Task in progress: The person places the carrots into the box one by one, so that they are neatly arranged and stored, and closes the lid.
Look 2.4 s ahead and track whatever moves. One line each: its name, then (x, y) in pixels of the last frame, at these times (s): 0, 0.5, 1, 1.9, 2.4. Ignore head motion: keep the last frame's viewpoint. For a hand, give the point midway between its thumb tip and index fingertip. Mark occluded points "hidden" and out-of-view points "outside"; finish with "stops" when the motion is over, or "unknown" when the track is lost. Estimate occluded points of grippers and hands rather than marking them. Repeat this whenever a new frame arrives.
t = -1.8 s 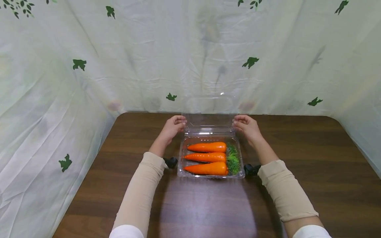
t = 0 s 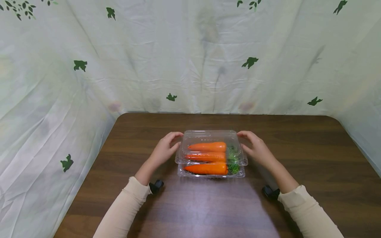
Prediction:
left hand: (177, 139) (175, 143) (174, 149) (177, 164) (177, 165)
right hand: (234, 140) (237, 143) (239, 153) (234, 167) (234, 168)

